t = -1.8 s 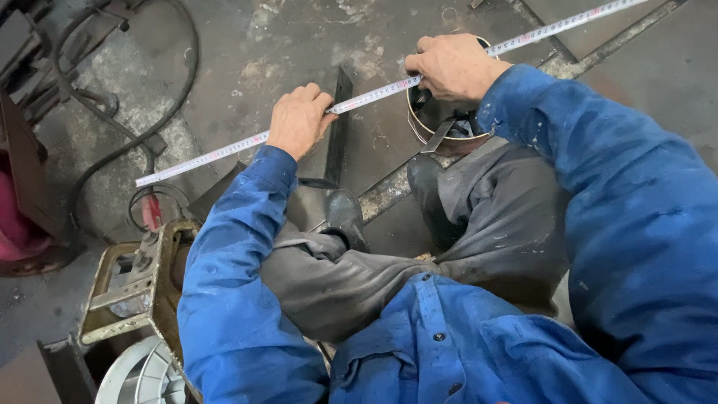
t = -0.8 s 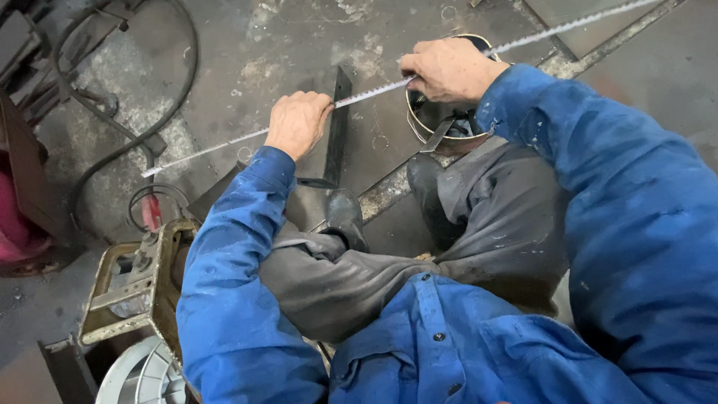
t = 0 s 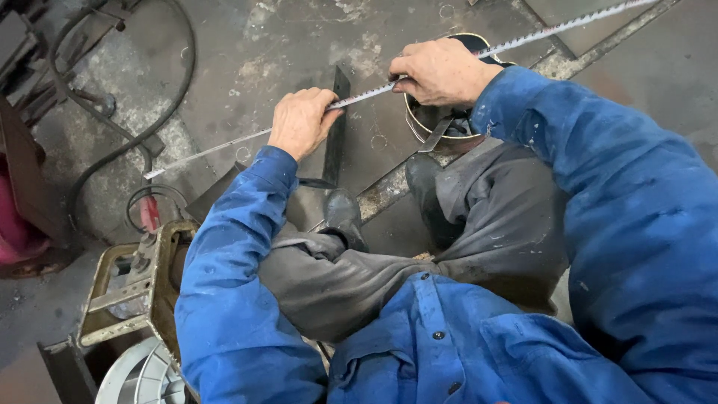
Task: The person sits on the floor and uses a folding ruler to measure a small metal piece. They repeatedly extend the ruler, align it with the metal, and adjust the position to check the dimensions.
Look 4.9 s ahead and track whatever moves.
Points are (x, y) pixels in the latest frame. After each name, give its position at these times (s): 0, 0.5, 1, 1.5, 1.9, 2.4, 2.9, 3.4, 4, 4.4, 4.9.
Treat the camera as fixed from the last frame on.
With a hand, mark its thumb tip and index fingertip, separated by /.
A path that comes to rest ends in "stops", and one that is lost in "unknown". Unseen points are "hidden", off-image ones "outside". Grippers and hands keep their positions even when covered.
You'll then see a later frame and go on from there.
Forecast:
white measuring tape strip: (384, 89) (378, 90) (378, 86) (382, 91) (382, 92) (380, 90) (374, 86) (369, 90) (373, 85) stops
left hand: (340, 112)/(333, 104) (345, 114)/(335, 100) (346, 115)/(334, 105) (352, 117)/(343, 97) (352, 117)/(345, 97) (348, 115)/(342, 98) (347, 105)/(338, 94) (354, 103)/(344, 92) (356, 109)/(343, 77) (357, 113)/(343, 87) (358, 115)/(344, 90)

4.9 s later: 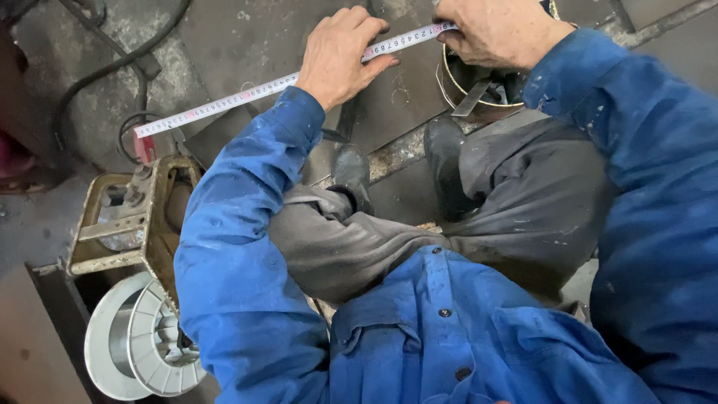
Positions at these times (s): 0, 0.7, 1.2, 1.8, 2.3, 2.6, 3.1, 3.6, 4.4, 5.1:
white measuring tape strip: (421, 35) (423, 23) (423, 28) (420, 41) (422, 37) (421, 33) (420, 30) (441, 28) (435, 32) (422, 40)
left hand: (394, 64)/(384, 30) (394, 58)/(386, 20) (387, 58)/(381, 21) (379, 70)/(373, 37) (382, 57)/(375, 39) (382, 55)/(374, 37) (380, 51)/(372, 35) (373, 57)/(365, 41) (381, 55)/(370, 49) (384, 54)/(377, 53)
right hand: (437, 38)/(449, 23) (441, 32)/(444, 22) (443, 35)/(443, 22) (443, 43)/(444, 30) (441, 40)/(441, 26) (443, 35)/(437, 22) (445, 33)/(441, 20) (466, 27)/(468, 8) (454, 32)/(454, 16) (437, 40)/(441, 23)

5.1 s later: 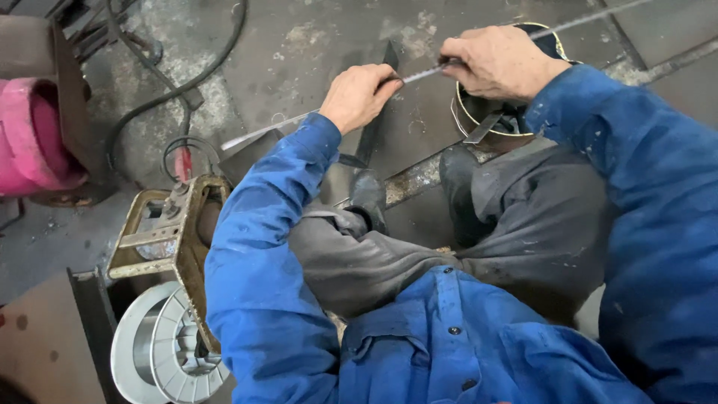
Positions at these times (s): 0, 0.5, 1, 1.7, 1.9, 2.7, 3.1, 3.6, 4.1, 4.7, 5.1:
white measuring tape strip: (432, 72) (437, 68) (431, 74) (444, 68) (451, 62) (456, 54) (453, 59) (455, 64) (454, 70) (457, 70) (449, 69)
left hand: (397, 85)/(391, 83) (403, 90)/(395, 83) (398, 93)/(393, 87) (386, 97)/(379, 85) (375, 98)/(365, 88) (338, 100)/(328, 97) (352, 103)/(340, 99) (366, 99)/(358, 94) (378, 103)/(372, 95) (357, 99)/(353, 92) (381, 95)/(378, 82)
right hand: (445, 72)/(449, 58) (444, 75)/(447, 59) (440, 80)/(445, 64) (459, 74)/(461, 56) (471, 68)/(466, 54) (486, 62)/(478, 46) (480, 66)/(474, 51) (470, 73)/(468, 58) (467, 72)/(460, 61) (474, 73)/(469, 59) (468, 73)/(459, 58)

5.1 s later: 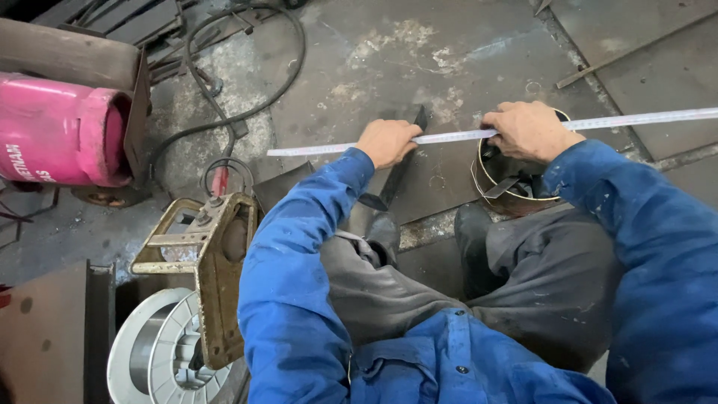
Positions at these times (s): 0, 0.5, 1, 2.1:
white measuring tape strip: (478, 134) (464, 139) (463, 133) (462, 131)
left hand: (416, 146)/(415, 135) (427, 153)/(427, 141) (427, 148)/(428, 136) (424, 144)/(430, 130)
right hand: (495, 139)/(487, 126) (474, 147)/(478, 133) (476, 139)/(472, 127) (480, 135)/(471, 124)

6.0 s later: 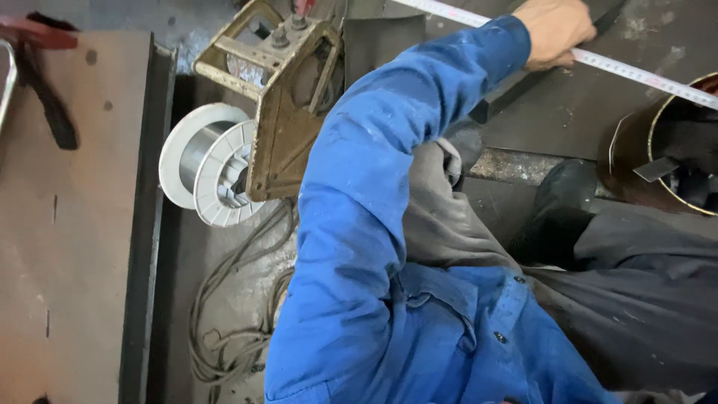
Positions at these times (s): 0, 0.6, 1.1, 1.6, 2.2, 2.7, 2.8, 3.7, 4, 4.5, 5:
white measuring tape strip: (662, 84) (605, 101) (598, 110) (621, 102) (667, 94) (686, 136) (675, 137) (670, 135) (669, 135) (674, 135) (696, 131)
left hand: (569, 62)/(575, 44) (562, 96)/(568, 78) (542, 101)/(543, 87) (517, 79)/(514, 66) (535, 90)/(528, 73) (585, 124)/(652, 71) (589, 118)/(656, 80) (586, 104)/(615, 89) (584, 107)/(615, 92) (591, 106)/(621, 91) (597, 104)/(628, 89)

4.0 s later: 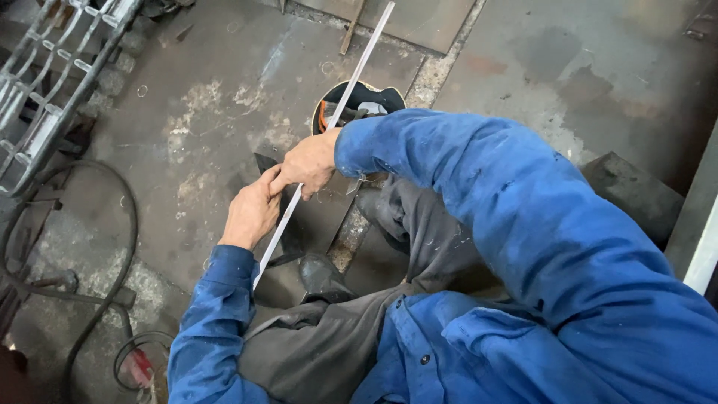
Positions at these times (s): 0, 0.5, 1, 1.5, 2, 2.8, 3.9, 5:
white measuring tape strip: (323, 143) (324, 141) (324, 130) (314, 145) (307, 149) (310, 146) (307, 145) (301, 151)

